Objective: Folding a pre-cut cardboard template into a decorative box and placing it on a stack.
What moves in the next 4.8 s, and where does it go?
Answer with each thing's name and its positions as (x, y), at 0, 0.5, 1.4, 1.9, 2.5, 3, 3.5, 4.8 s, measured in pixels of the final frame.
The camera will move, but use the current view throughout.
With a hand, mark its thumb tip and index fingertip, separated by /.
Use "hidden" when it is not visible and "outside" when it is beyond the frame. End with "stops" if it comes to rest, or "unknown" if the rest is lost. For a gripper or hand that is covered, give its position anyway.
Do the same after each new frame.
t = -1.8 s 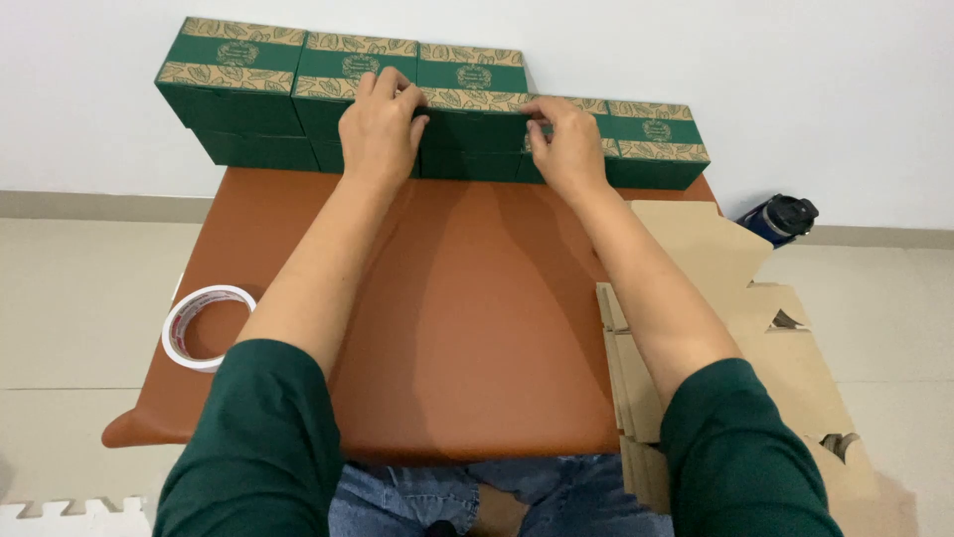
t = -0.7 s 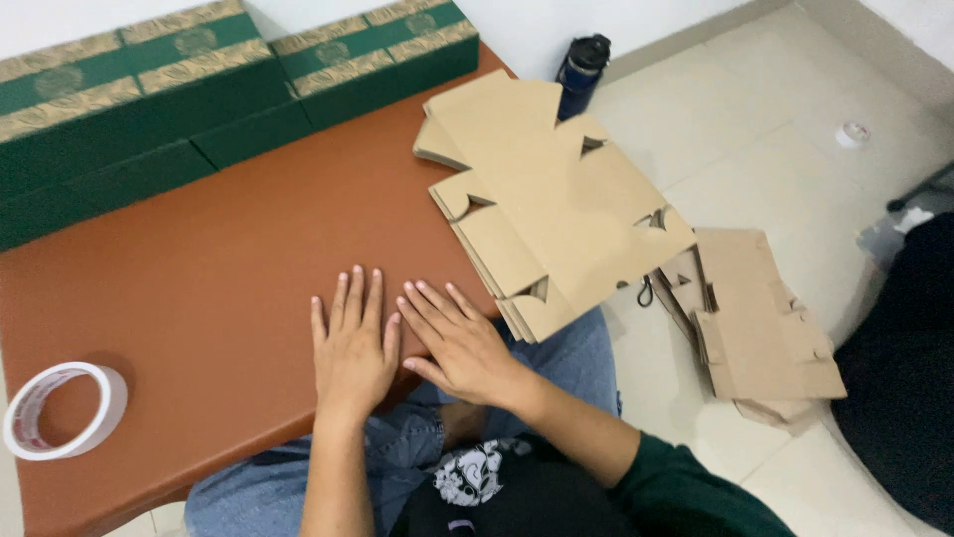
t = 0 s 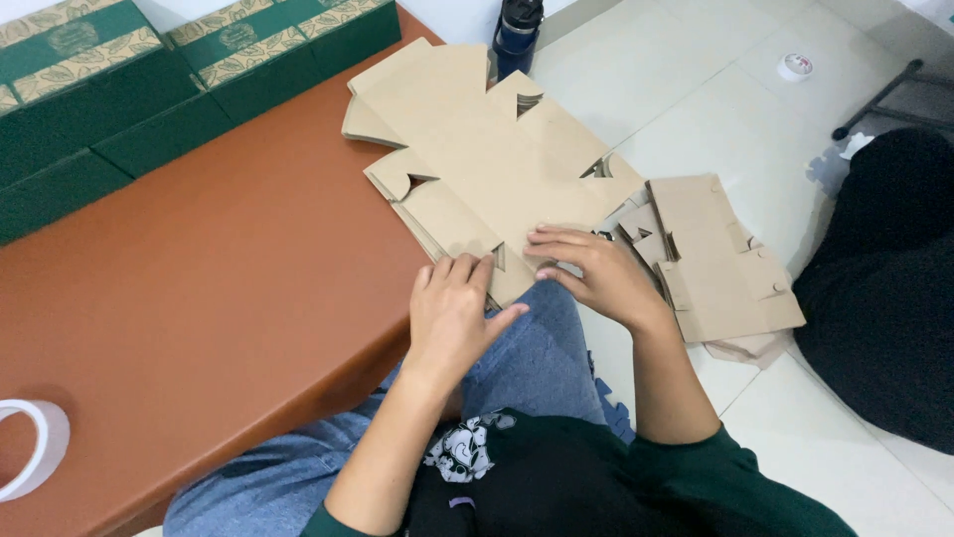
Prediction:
green and brown cardboard box template: (492, 164) (490, 163) (484, 161) (481, 155) (414, 198) (276, 282) (243, 302) (252, 279)
left hand: (519, 311)/(490, 261) (512, 306)/(487, 263) (518, 288)/(489, 260) (513, 232)/(507, 226) (358, 311)/(387, 295) outside outside (227, 413)/(221, 403)
right hand: (540, 274)/(530, 256) (536, 278)/(533, 258) (534, 281)/(525, 255) (575, 232)/(551, 211) (503, 264)/(478, 255) (365, 375)/(345, 361) (320, 360)/(296, 339) (280, 448)/(254, 382)

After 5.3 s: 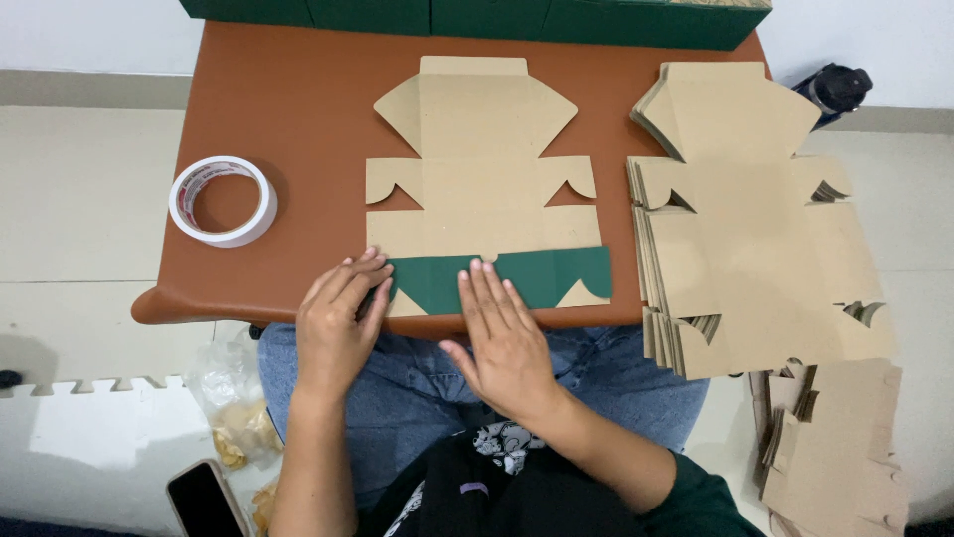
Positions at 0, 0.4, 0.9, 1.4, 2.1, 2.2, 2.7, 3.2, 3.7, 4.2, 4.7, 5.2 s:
green and brown cardboard box template: (481, 189) (483, 190) (477, 236) (494, 267) (484, 250) (484, 249) (486, 243) (483, 245) (490, 246) (464, 221) (460, 224) (455, 224)
left hand: (388, 280)/(391, 271) (438, 347)/(404, 256) (370, 340)/(401, 313) (379, 285)/(373, 283) (392, 255)/(359, 217) (390, 256)/(376, 236) (365, 272)/(374, 241) (358, 269)/(370, 242) (437, 316)/(436, 299) (441, 237)/(395, 187) (460, 263)/(442, 206) (464, 265)/(444, 209)
right hand: (440, 343)/(461, 275) (524, 325)/(571, 257) (594, 338)/(567, 296) (612, 289)/(635, 255) (574, 264)/(579, 234) (556, 267)/(553, 236) (377, 279)/(375, 215) (452, 283)/(463, 222) (531, 288)/(560, 227) (486, 342)/(482, 302) (523, 295)/(562, 242) (510, 258)/(527, 218)

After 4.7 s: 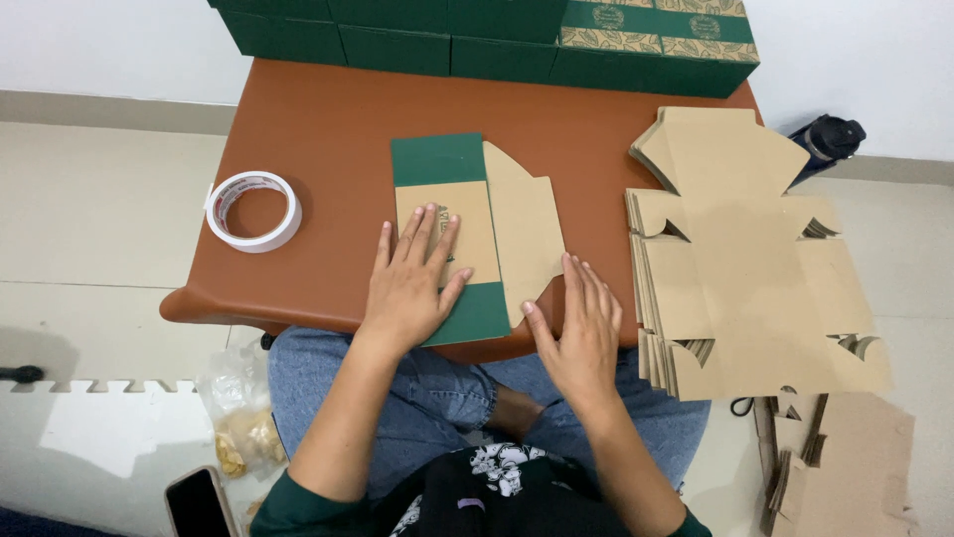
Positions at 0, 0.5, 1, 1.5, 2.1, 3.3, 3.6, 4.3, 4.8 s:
green and brown cardboard box template: (471, 236) (466, 236) (470, 238) (469, 238) (513, 234) (485, 226) (457, 225) stops
left hand: (469, 271)/(456, 220) (473, 273)/(457, 223) (476, 274)/(460, 223) (478, 274)/(460, 225) (517, 280)/(506, 235) (422, 278)/(406, 244) (416, 278)/(401, 244) (421, 275)/(404, 241) (423, 273)/(406, 240)
right hand: (526, 304)/(564, 256) (516, 269)/(533, 234) (516, 203)/(528, 173) (555, 270)/(556, 251) (606, 265)/(608, 243) (582, 228)/(583, 195) (452, 252)/(454, 221) (448, 168)/(467, 142) (482, 242)/(517, 196)

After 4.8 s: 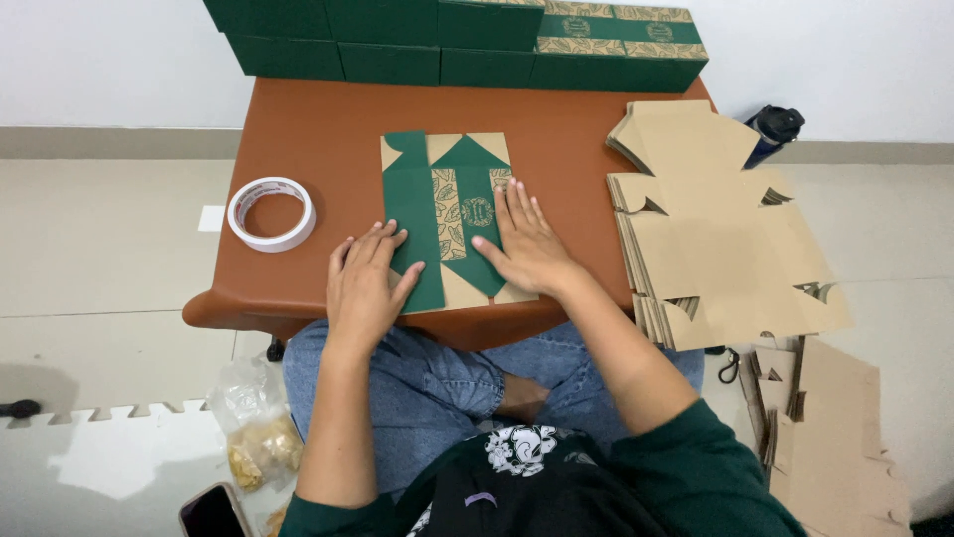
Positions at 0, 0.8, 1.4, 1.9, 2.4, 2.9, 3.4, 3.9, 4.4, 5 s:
green and brown cardboard box template: (455, 219) (458, 216) (482, 180) (487, 183) (491, 190) (482, 206) (483, 196) (478, 198) stops
left hand: (422, 266)/(403, 238) (418, 269)/(421, 249) (519, 291)/(519, 273) (484, 270)/(503, 221) (467, 287)/(484, 286) (488, 323)/(487, 311) (505, 321)/(497, 276) (509, 297)/(499, 293) (510, 288)/(499, 264) (515, 288)/(508, 252)
right hand: (473, 234)/(500, 192) (534, 240)/(538, 213) (536, 123)/(543, 103) (523, 202)/(525, 194) (575, 275)/(560, 273) (579, 310)/(570, 306) (540, 325)/(526, 305) (547, 292)/(525, 273) (542, 288)/(558, 264) (545, 291)/(526, 262)

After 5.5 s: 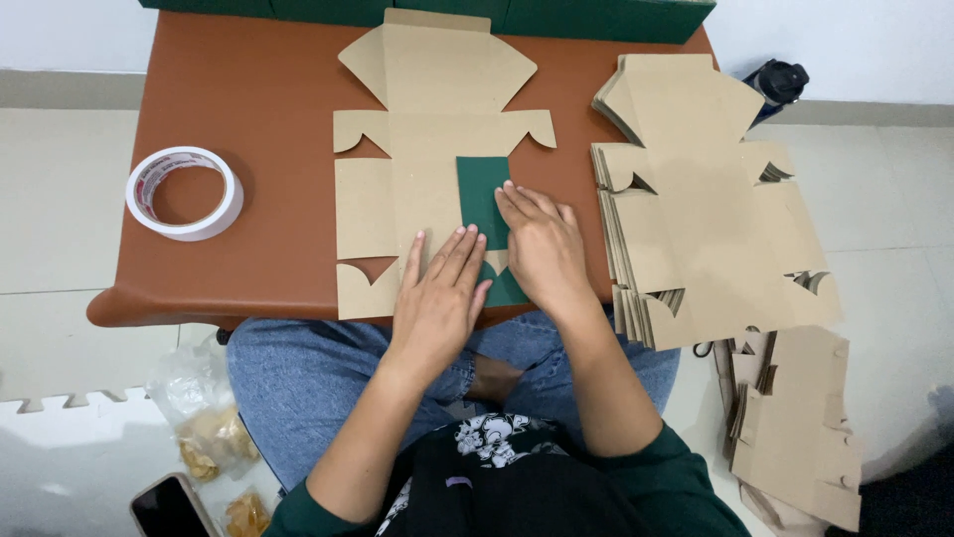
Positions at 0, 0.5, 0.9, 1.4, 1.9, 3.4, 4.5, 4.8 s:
left hand: (491, 280)/(484, 239) (495, 284)/(486, 244) (494, 285)/(486, 244) (496, 286)/(488, 243) (495, 286)/(486, 244) (492, 287)/(482, 239) (485, 282)/(485, 241) (468, 343)/(465, 314)
right hand: (519, 224)/(495, 194) (509, 188)/(521, 161) (510, 188)/(511, 151) (506, 170)/(500, 135) (491, 141)/(494, 124) (469, 104)/(495, 69) (490, 330)/(503, 270) (490, 317)/(490, 268)

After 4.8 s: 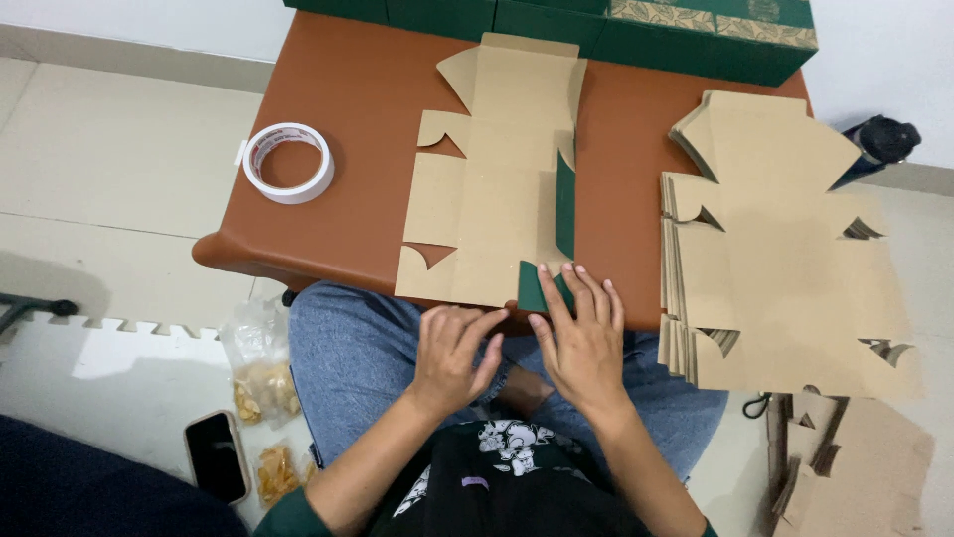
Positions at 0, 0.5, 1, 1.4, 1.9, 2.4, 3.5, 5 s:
green and brown cardboard box template: (504, 176) (518, 173) stops
left hand: (503, 337)/(505, 309) (475, 336)/(448, 288) (485, 303)/(479, 261) (474, 274)/(450, 252) (471, 271)/(473, 234) (486, 264)/(493, 221) (513, 194)/(483, 141) (519, 144)/(488, 108)
right hand: (529, 317)/(537, 269) (531, 311)/(542, 265) (528, 311)/(543, 262) (526, 311)/(540, 261) (524, 311)/(540, 262) (531, 291)/(565, 240) (522, 298)/(552, 247) (521, 298)/(551, 247)

